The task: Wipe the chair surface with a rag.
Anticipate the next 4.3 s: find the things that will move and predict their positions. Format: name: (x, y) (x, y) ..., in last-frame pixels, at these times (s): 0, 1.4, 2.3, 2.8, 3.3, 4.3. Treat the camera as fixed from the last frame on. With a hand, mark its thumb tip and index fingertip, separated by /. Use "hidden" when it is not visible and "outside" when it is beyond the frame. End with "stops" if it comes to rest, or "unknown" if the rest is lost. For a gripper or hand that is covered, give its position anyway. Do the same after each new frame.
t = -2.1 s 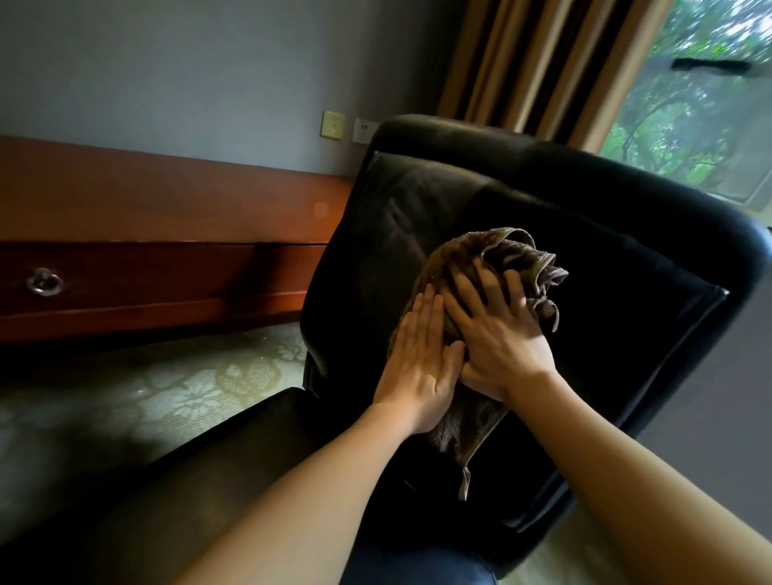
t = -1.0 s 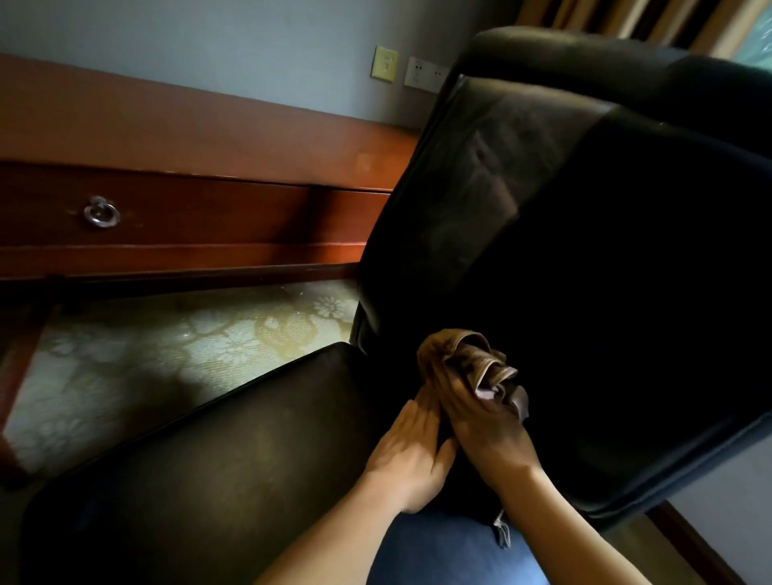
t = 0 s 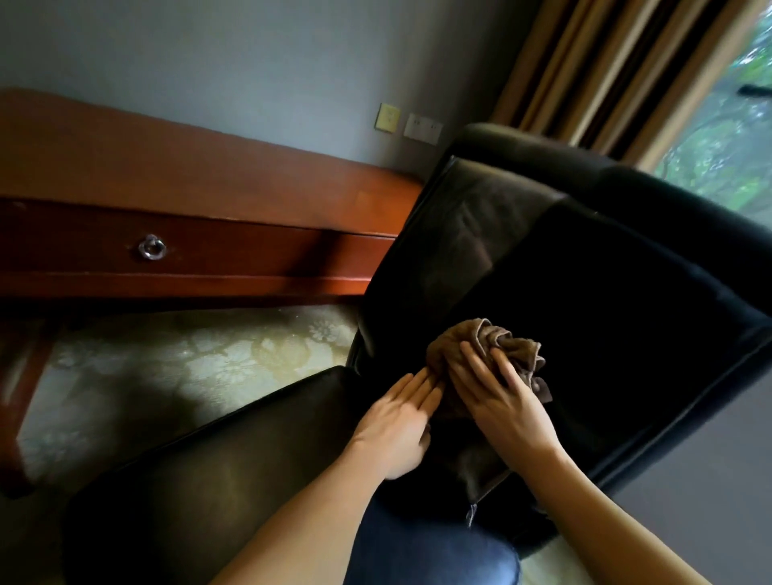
brown rag: (482, 380) (579, 177) (565, 199) (547, 207) (548, 217) (493, 227)
left hand: (434, 422)/(444, 372) (527, 154)/(565, 96) (565, 172)/(568, 138) (543, 195)/(541, 156) (543, 209)/(541, 167) (483, 229)/(477, 185)
right hand: (471, 391)/(453, 354) (561, 177)/(581, 140) (580, 165)/(597, 130) (554, 183)/(564, 151) (557, 199)/(566, 168) (493, 215)/(500, 172)

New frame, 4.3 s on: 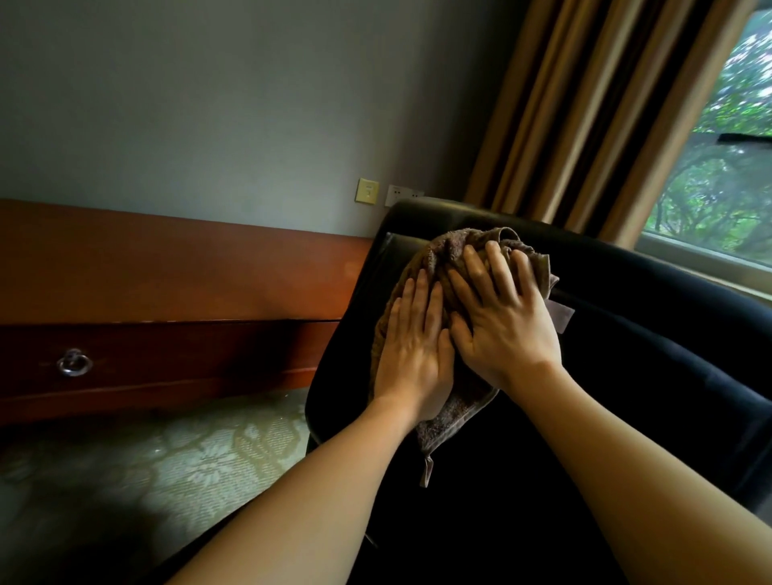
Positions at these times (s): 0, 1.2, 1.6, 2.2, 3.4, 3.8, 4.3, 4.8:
brown rag: (456, 326) (406, 391) (391, 405) (375, 439) (351, 481) (352, 472) (352, 434) (390, 362)
left hand: (446, 328)/(432, 280) (396, 403)/(379, 357) (384, 424)/(364, 381) (366, 457)/(343, 420) (363, 509)/(348, 481) (362, 511)/(348, 482) (369, 458)/(318, 413) (390, 338)/(362, 302)
right hand: (455, 313)/(457, 263) (402, 389)/(398, 334) (385, 411)/(379, 357) (362, 451)/(345, 403) (357, 500)/(317, 478) (347, 500)/(311, 471) (349, 439)/(332, 398) (386, 319)/(382, 288)

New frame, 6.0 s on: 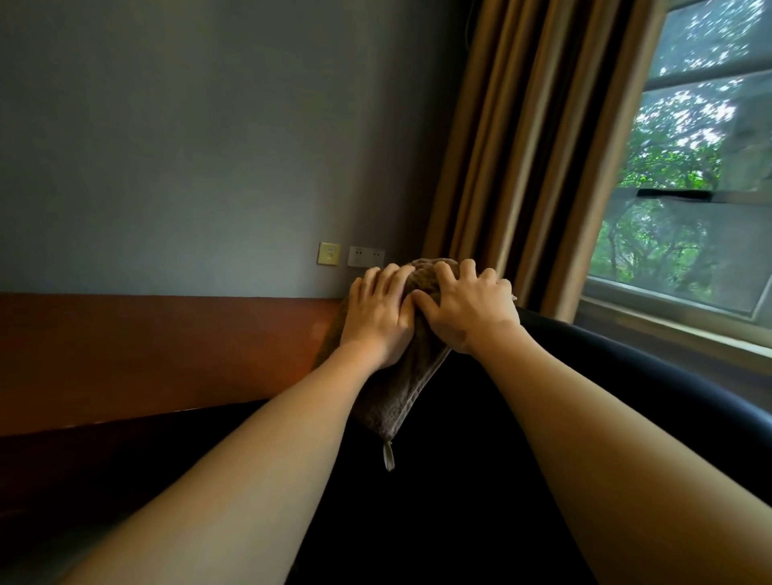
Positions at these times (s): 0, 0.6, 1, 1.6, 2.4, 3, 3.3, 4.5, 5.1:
brown rag: (413, 338) (488, 363) (540, 382) (621, 428) outside hidden hidden outside (609, 521)
black leather swivel chair: (470, 501) (512, 535) (530, 558) outside outside outside outside outside outside
left hand: (411, 292)/(409, 270) (495, 331)/(481, 296) (547, 354)/(523, 316) (636, 406)/(586, 349) outside unknown
right hand: (416, 289)/(444, 271) (514, 327)/(517, 288) (559, 350)/(557, 304) (653, 394)/(631, 329) outside unknown

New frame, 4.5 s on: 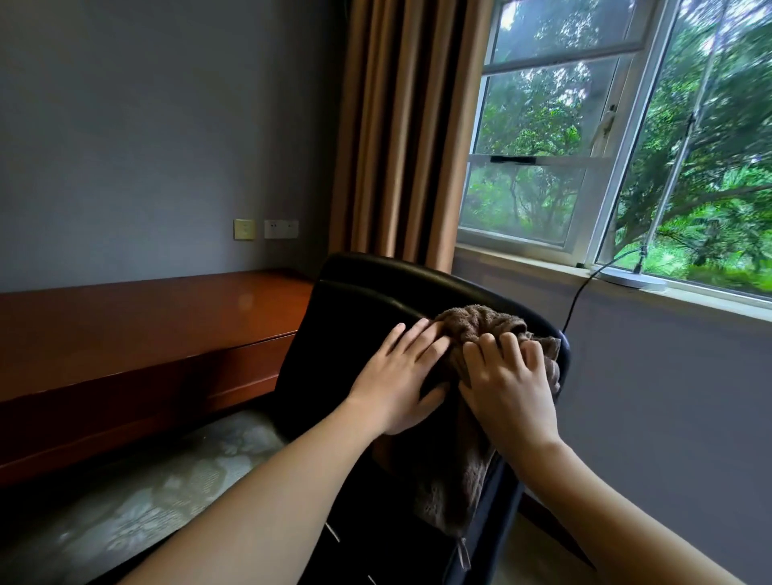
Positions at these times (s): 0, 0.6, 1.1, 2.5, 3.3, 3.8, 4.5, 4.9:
brown rag: (468, 392) (411, 355) (365, 327) (314, 487) outside outside outside outside
black leather swivel chair: (392, 446) (389, 430) (390, 417) (372, 457) (372, 457) (337, 576) outside outside
left hand: (444, 384)/(445, 333) (390, 347)/(391, 302) (344, 337)/(346, 289) (269, 489)/(282, 448) outside outside outside outside
right hand: (473, 377)/(483, 359) (413, 323)/(416, 322) (362, 314)/(368, 306) (309, 466)/(303, 439) outside outside outside outside

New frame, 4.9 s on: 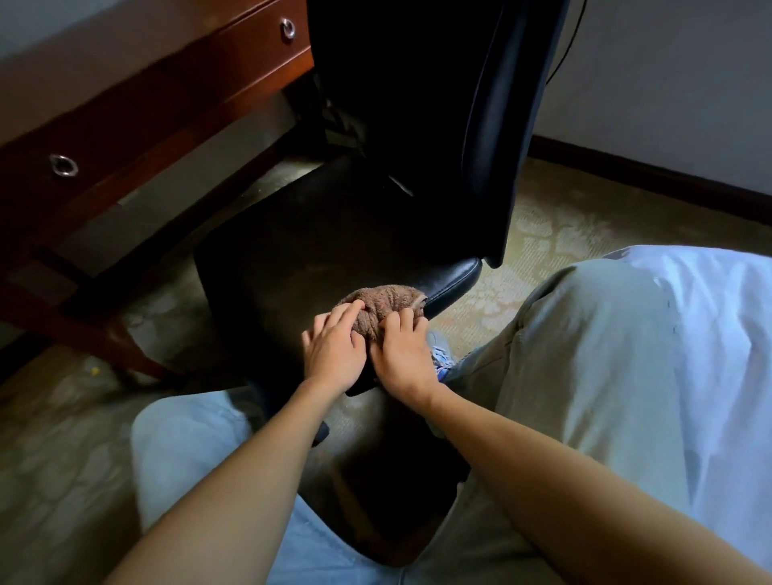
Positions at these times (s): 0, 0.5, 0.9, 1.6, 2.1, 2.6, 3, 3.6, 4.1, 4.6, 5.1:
brown rag: (379, 311) (388, 285) (365, 310) (362, 310) (453, 254) (554, 71) (490, 143) (544, 167) (410, 50) (223, 135) (68, 97)
black leather swivel chair: (398, 163) (405, 175) (411, 191) (394, 241) (404, 262) (432, 227) (424, 233) (416, 245) (387, 229) (351, 233) (335, 245)
left hand: (352, 330)/(358, 298) (367, 305)/(377, 271) (353, 336)/(354, 307) (329, 340)/(339, 285) (402, 295)/(418, 188) (500, 92)/outside (435, 176)/(419, 14) (500, 251)/(472, 59) (332, 161)/outside (238, 208)/(121, 94) (99, 190)/outside
right hand: (376, 338)/(388, 331) (404, 309)/(404, 295) (383, 335)/(381, 321) (377, 345)/(378, 332) (496, 257)/(497, 234) (618, 26)/outside (531, 94)/(514, 25) (617, 116)/(601, 32) (447, 46)/outside (244, 145)/(216, 15) (134, 115)/outside

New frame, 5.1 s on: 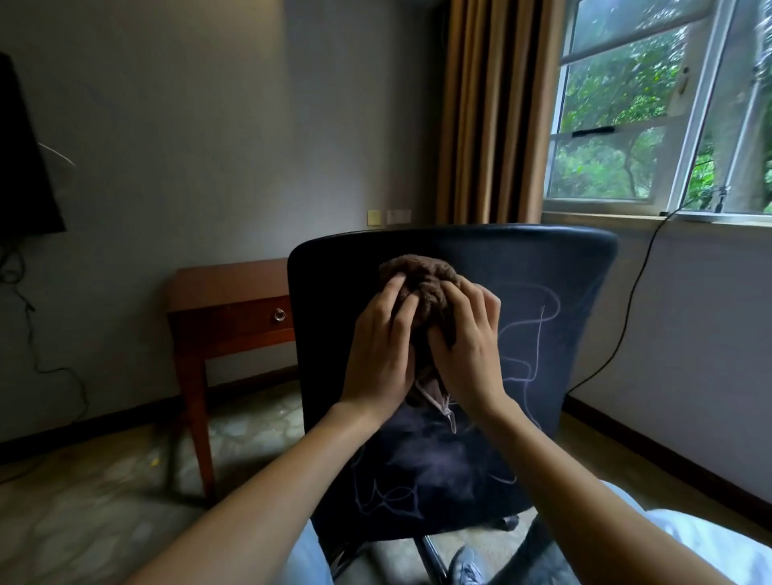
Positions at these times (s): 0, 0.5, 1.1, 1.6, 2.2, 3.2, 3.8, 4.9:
brown rag: (422, 311) (430, 254) (427, 252) (432, 239) (427, 243) (427, 279) (429, 302) (406, 401)
black leather swivel chair: (434, 392) (435, 385) (432, 352) (430, 302) (422, 312) (428, 364) (436, 365) (420, 364)
left hand: (411, 329)/(411, 293) (412, 247)/(407, 200) (415, 243)/(405, 204) (414, 240)/(403, 207) (416, 248)/(402, 209) (392, 321)/(404, 263) (400, 345)/(411, 291) (381, 456)/(385, 404)
right hand: (434, 318)/(443, 282) (436, 238)/(446, 203) (435, 235)/(448, 215) (434, 227)/(448, 216) (423, 238)/(443, 219) (425, 311)/(447, 255) (433, 333)/(448, 285) (422, 423)/(418, 396)

